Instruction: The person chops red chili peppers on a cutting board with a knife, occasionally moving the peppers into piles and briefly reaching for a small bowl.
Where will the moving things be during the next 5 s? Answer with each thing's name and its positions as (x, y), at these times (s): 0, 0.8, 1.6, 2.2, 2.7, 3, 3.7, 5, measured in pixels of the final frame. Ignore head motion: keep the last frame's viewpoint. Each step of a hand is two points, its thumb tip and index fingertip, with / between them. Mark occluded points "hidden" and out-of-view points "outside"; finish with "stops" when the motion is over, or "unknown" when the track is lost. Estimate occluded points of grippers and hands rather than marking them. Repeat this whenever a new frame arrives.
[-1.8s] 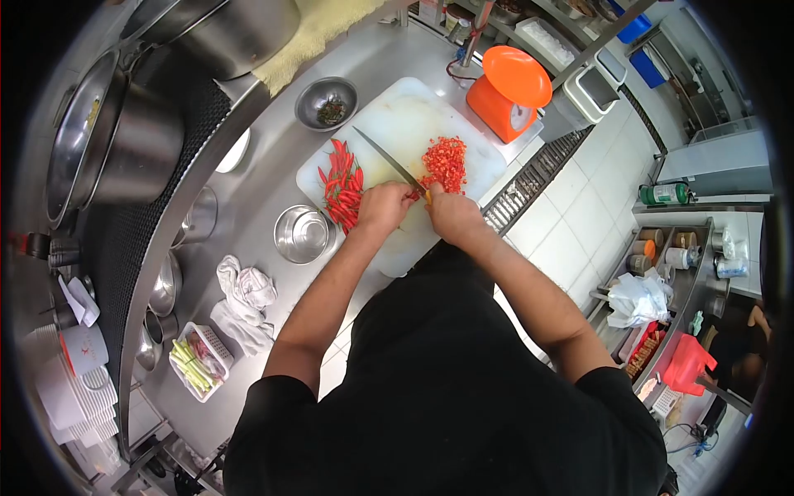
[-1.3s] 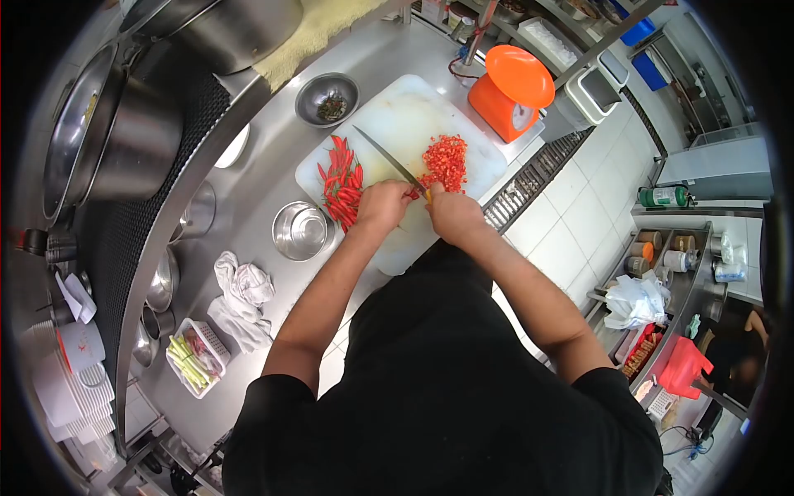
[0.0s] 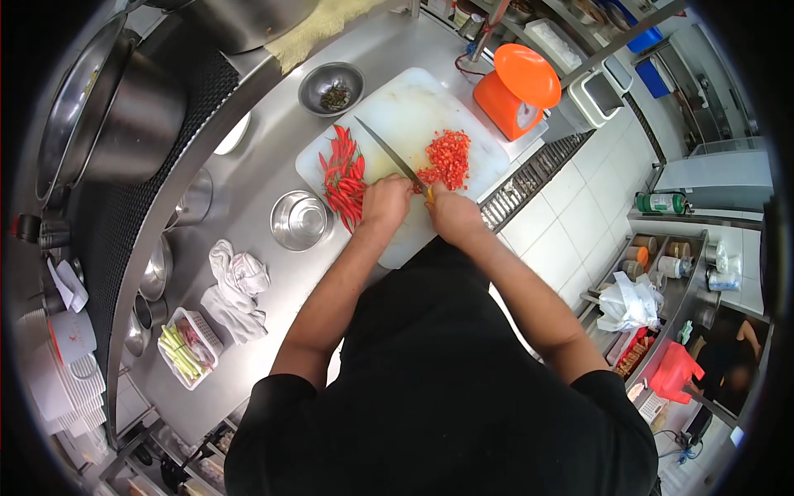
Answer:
knife with yellow handle: (401, 162) (399, 166) (415, 160) (418, 155) stops
small bunch of red chilies: hidden hidden hidden hidden (383, 212) (383, 212) (391, 213) (417, 195)
left hand: (409, 191)/(407, 188) (409, 192)/(407, 190) (407, 192)/(403, 192) (409, 196)/(407, 193) (356, 109)/(351, 111) (333, 109)/(327, 114) (388, 214)/(380, 210) (417, 204)/(416, 192)
right hand: (430, 207)/(441, 197) (428, 213)/(441, 204) (442, 205)/(455, 196) stops

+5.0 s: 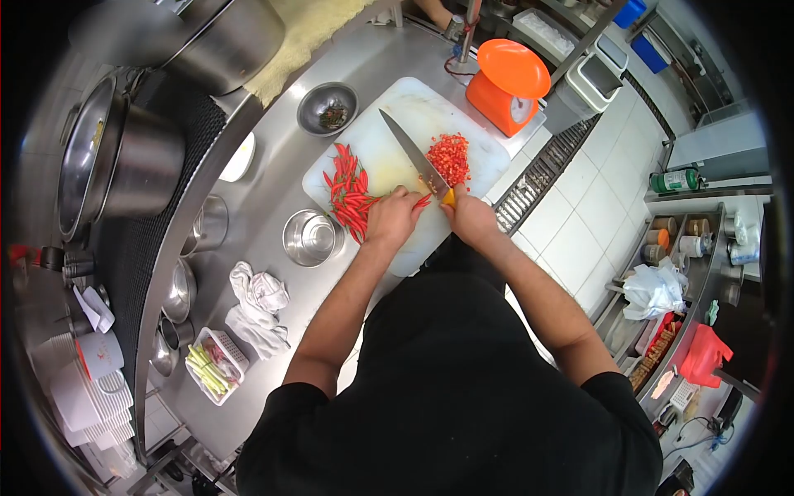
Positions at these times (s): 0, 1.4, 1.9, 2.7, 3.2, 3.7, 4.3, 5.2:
knife with yellow handle: (422, 162) (412, 168) (411, 169) (409, 169) (409, 174) (407, 174) stops

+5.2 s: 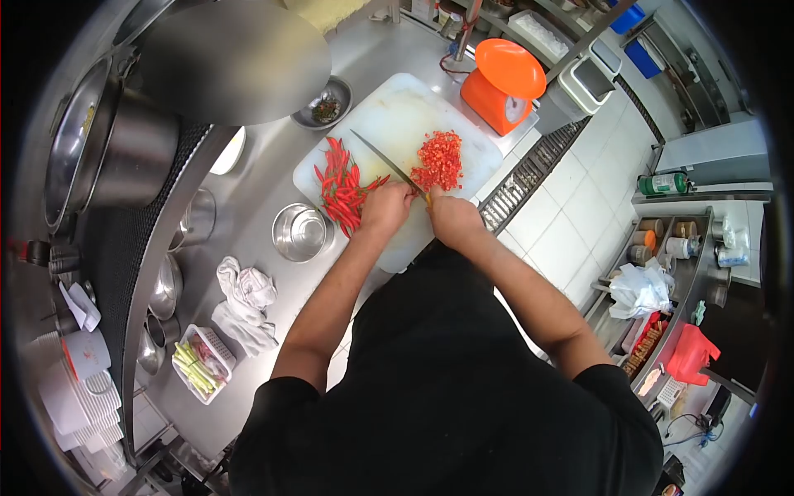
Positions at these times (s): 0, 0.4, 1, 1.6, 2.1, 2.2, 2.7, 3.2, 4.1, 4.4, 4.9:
knife with yellow handle: (396, 169) (396, 170) (399, 172) (399, 173) (397, 171) (398, 171) (407, 171) (405, 171) (411, 161) stops
left hand: (412, 196)/(408, 193) (406, 200)/(405, 197) (408, 197)/(405, 195) (407, 199)/(404, 198) (409, 199)/(404, 199) (408, 200)/(403, 200) (411, 200)/(402, 193) (335, 121)/(330, 122) (409, 200)/(405, 197) (359, 132)/(355, 131) (381, 186)/(377, 180)

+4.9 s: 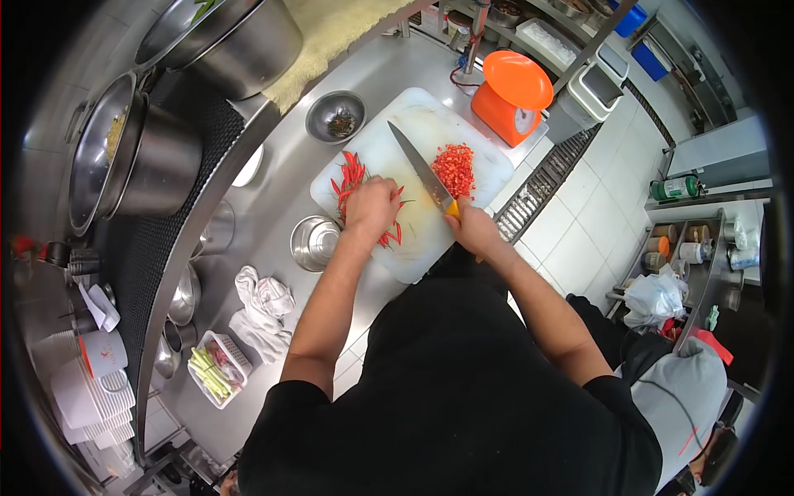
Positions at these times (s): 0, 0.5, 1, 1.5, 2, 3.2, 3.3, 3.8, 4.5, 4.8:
knife with yellow handle: (426, 174) (427, 173) (421, 178) (420, 177) (416, 173) (411, 173) (411, 172) (410, 175) stops
red chili peppers: (397, 231) (408, 205) (423, 204) stops
left hand: (395, 198)/(392, 193) (409, 200)/(405, 194) (416, 210)/(410, 209) (415, 210)/(409, 210) (419, 207)/(411, 207) stops
right hand: (448, 217)/(462, 210) (448, 217)/(462, 210) (449, 221)/(460, 211) (448, 219)/(458, 211) (446, 217)/(456, 210) (440, 217)/(449, 210) (442, 215)/(450, 207) (442, 215)/(451, 207) (436, 217)/(448, 207) (442, 221)/(445, 211)

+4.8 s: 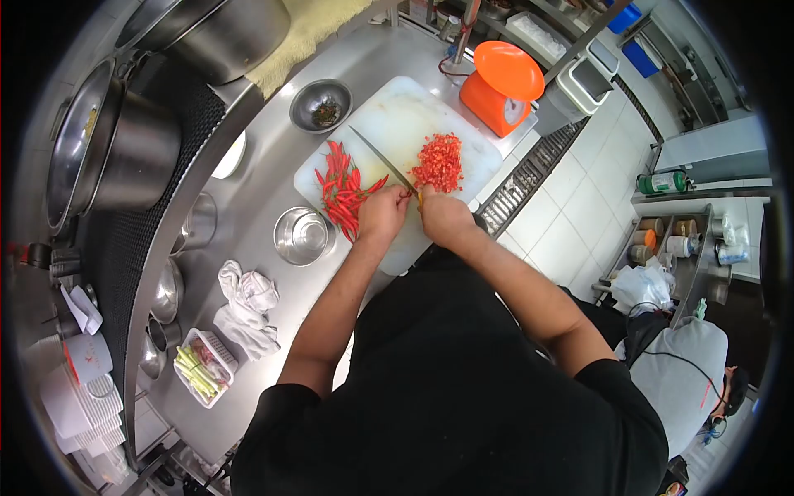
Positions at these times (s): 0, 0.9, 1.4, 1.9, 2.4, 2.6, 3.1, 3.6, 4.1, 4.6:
knife with yellow handle: (391, 166) (404, 169) (402, 169) (403, 173) (400, 172) (397, 171) (398, 171) (408, 167) (416, 165) (416, 166)
left hand: (407, 199)/(403, 195) (411, 199)/(405, 200) (408, 202)/(405, 202) (408, 202)/(405, 201) (409, 201)/(406, 201) (409, 203)/(407, 202) (408, 203)/(405, 204) (409, 203)/(405, 201) (332, 111)/(328, 106) (380, 191)/(370, 185)
right hand: (429, 212)/(432, 201) (442, 210)/(447, 201) (440, 210)/(443, 199) (443, 217)/(444, 207) (432, 217)/(441, 207) (436, 216)/(438, 204) (437, 215)/(439, 203) (438, 212)/(451, 201) stops

